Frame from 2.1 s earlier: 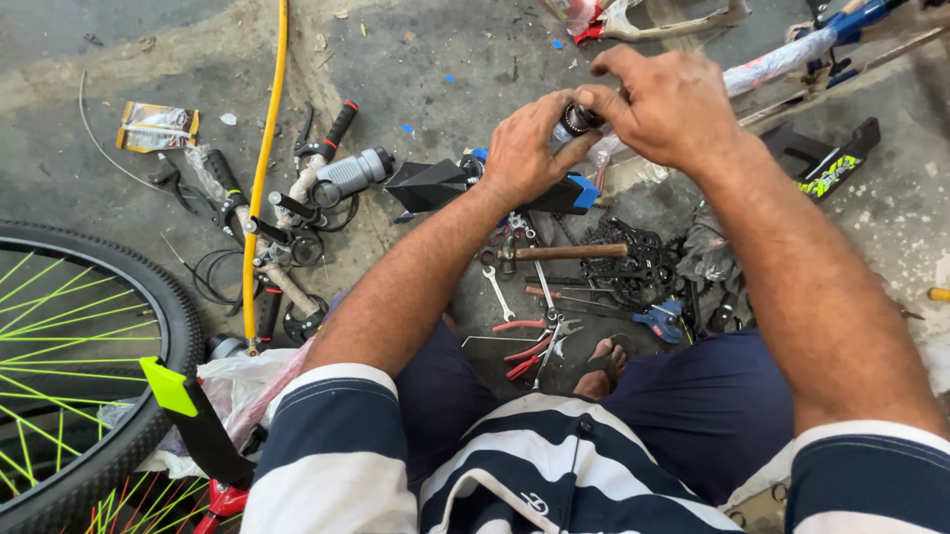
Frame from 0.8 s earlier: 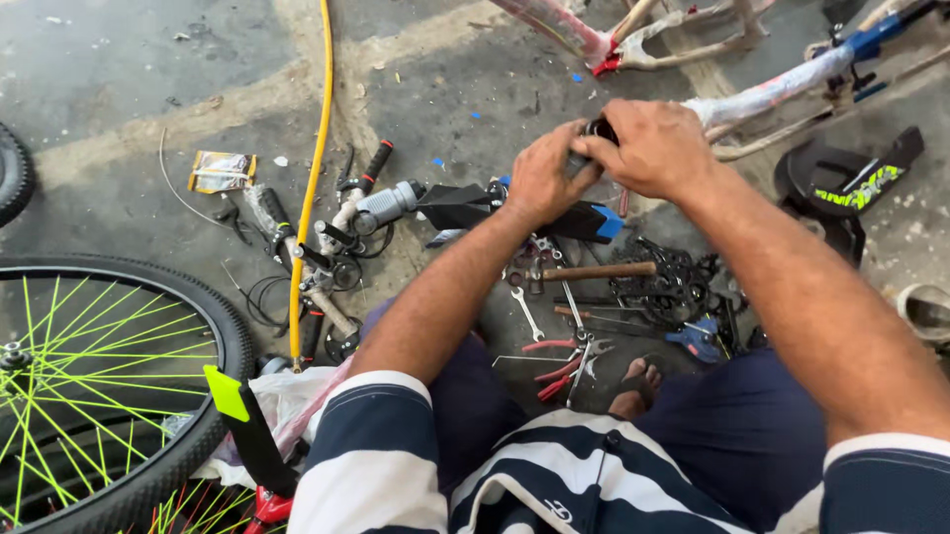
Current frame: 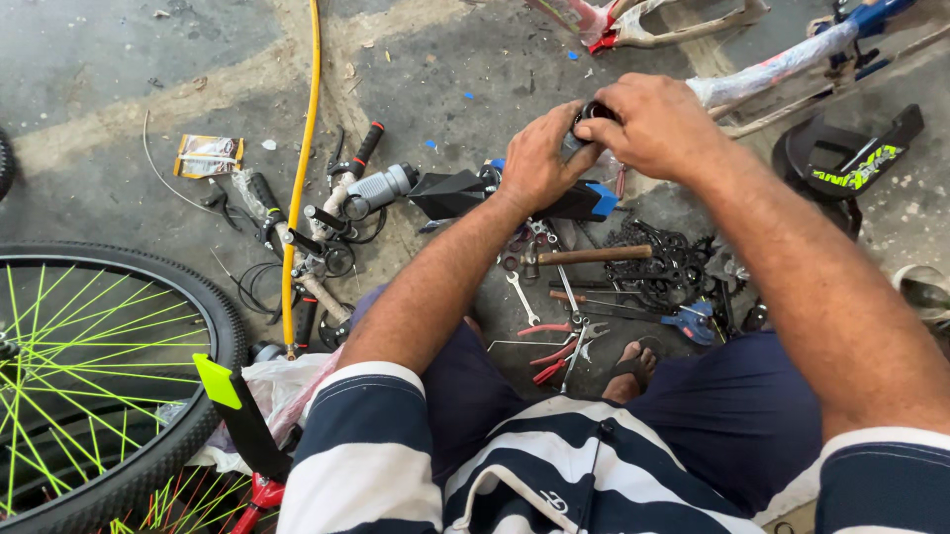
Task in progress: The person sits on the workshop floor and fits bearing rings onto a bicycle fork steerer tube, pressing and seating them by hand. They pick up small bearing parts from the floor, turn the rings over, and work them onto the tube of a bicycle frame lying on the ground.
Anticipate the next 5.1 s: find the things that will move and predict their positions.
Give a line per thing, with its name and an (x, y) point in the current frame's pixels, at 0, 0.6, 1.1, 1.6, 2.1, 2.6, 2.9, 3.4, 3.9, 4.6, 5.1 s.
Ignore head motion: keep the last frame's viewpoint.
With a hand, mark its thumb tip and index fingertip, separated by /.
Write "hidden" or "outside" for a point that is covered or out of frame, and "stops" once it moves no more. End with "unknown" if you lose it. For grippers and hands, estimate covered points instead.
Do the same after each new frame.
right hand: (583, 132)/(600, 109) (587, 140)/(579, 105) (587, 146)/(582, 97) (583, 140)/(594, 96) (590, 134)/(592, 102) (588, 138)/(587, 105) (587, 133)/(604, 87) (592, 145)/(588, 92) (599, 139)/(589, 104) (597, 153)/(585, 95) (587, 138)/(598, 105)

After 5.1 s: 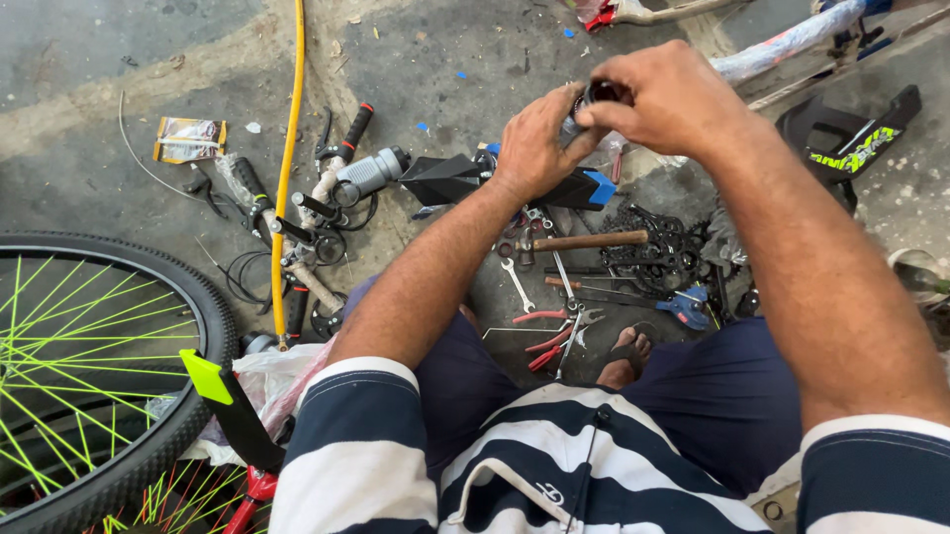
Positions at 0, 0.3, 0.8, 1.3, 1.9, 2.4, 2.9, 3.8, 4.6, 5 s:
right hand: (588, 121)/(598, 86) (588, 129)/(590, 62) (598, 129)/(589, 73) (583, 125)/(601, 85) (584, 119)/(622, 89) (585, 130)/(610, 86) (576, 125)/(620, 95) (572, 109)/(617, 94) (566, 105)/(599, 78) (578, 107)/(616, 88)

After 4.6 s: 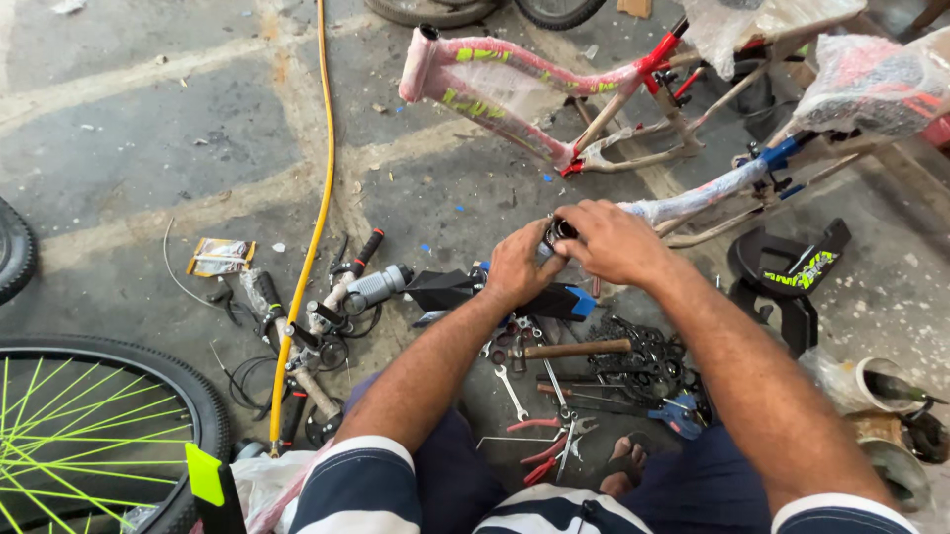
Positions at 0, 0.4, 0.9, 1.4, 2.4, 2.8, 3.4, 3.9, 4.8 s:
right hand: (541, 239)/(567, 220) (552, 241)/(582, 227) (560, 254)/(572, 222) (559, 249)/(588, 228) (562, 246)/(587, 230) (556, 250)/(576, 225) (558, 245)/(589, 228) (555, 255)/(574, 230) (555, 255)/(575, 229)

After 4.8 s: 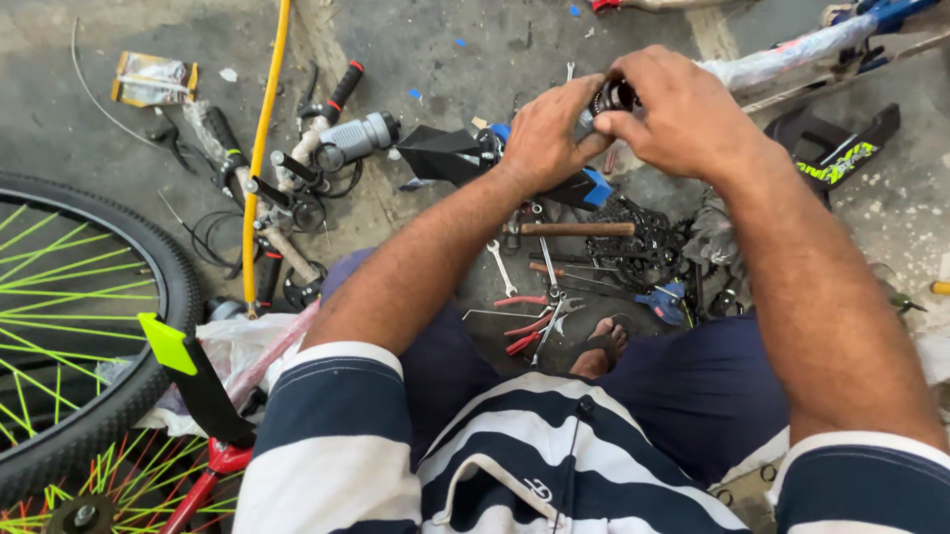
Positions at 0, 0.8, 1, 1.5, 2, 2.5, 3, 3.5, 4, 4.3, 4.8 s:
black threaded headset bearing ring: (612, 96) (621, 102) (607, 108) (620, 103) (617, 101) (622, 100) (647, 114) (647, 114) (655, 96) (643, 105) (650, 100)
blue bicycle frame wrapped in plastic: (802, 50) (806, 54) (804, 54) (806, 54) (804, 50) (807, 54) (816, 58) (834, 62) (818, 58) stops
blue bicycle fork with black mudguard: (560, 190) (559, 191) (559, 192) (559, 194) (561, 190) (562, 191) (561, 192) (582, 197) (556, 185) stops
left hand: (605, 136)/(599, 76) (606, 135)/(597, 78) (607, 137)/(594, 88) (606, 136)/(597, 80) (607, 134)/(598, 77) (604, 134)/(595, 77) (609, 144)/(583, 79) (641, 142)/(617, 86) (604, 166)/(586, 96) (602, 161)/(574, 118) (611, 162)/(574, 121)
right hand: (591, 113)/(622, 80) (596, 110)/(624, 83) (597, 90)/(631, 81) (588, 116)/(627, 88) (601, 117)/(617, 75) (595, 115)/(615, 76) (636, 89)/(639, 74) (672, 101)/(674, 78) (628, 117)/(645, 74) (608, 125)/(653, 94) (607, 87)/(651, 99)

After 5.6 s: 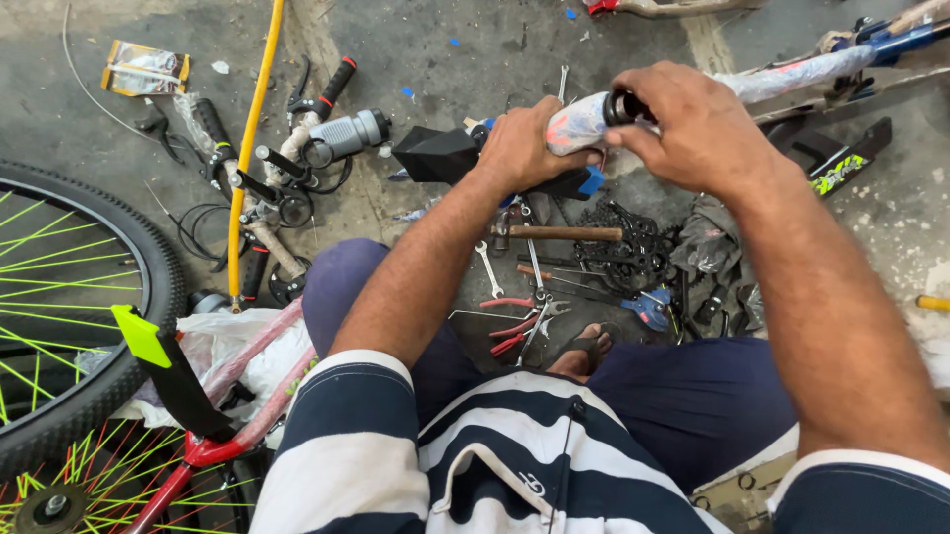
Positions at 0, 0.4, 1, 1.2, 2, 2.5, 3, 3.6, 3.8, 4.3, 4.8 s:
black threaded headset bearing ring: (622, 107) (630, 103) (627, 102) (622, 102) (619, 112) (610, 120) (591, 114) (631, 104) (617, 101) (614, 108) (597, 117)
blue bicycle frame wrapped in plastic: (802, 73) (800, 72) (799, 72) (801, 69) (800, 76) (776, 82) (758, 89) (783, 89) (772, 92) (787, 91) (779, 96)
blue bicycle fork with black mudguard: (546, 184) (548, 185) (547, 184) (548, 180) (550, 189) (527, 186) (524, 169) (529, 160) stops
left hand: (596, 163)/(562, 122) (596, 161)/(560, 121) (596, 159)/(557, 122) (597, 158)/(557, 120) (593, 163)/(560, 125) (551, 192)/(534, 120) (512, 217)/(519, 126) (504, 183)/(516, 124) stops
right hand: (599, 132)/(631, 100) (597, 116)/(646, 98) (599, 112)/(643, 96) (600, 125)/(627, 91) (598, 130)/(622, 94) (601, 128)/(629, 106) (619, 115)/(646, 95) (637, 133)/(665, 99) (630, 132)/(656, 87) (628, 117)/(652, 78) (615, 123)/(648, 67)

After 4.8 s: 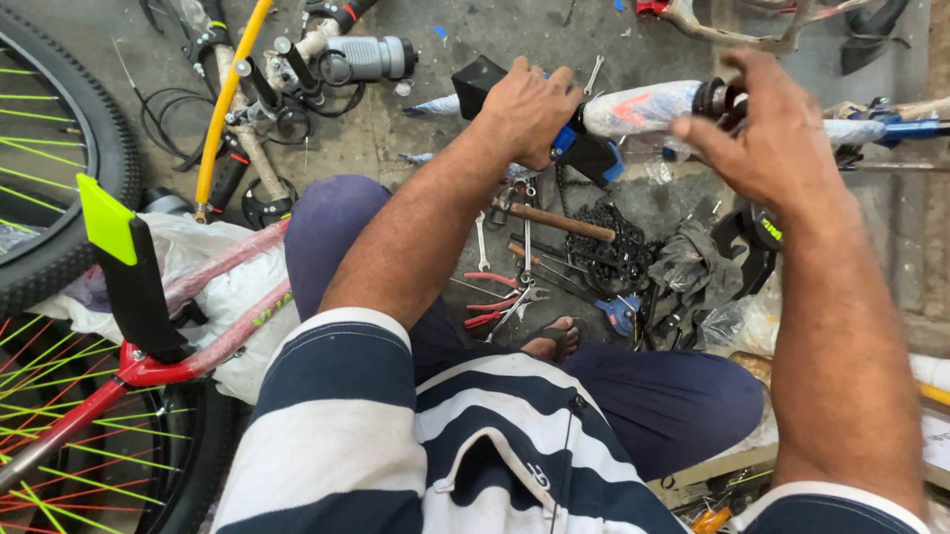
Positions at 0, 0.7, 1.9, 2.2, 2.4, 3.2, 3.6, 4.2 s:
black threaded headset bearing ring: (711, 99) (708, 106) (699, 110) (702, 110) (700, 113) (691, 113) hidden hidden
right hand: (682, 117)/(728, 70) (680, 128)/(710, 69) (677, 136)/(691, 94) (679, 138)/(701, 87) (679, 140)/(694, 81) (680, 133)/(687, 98) (685, 118)/(688, 108) (689, 131)/(698, 124)

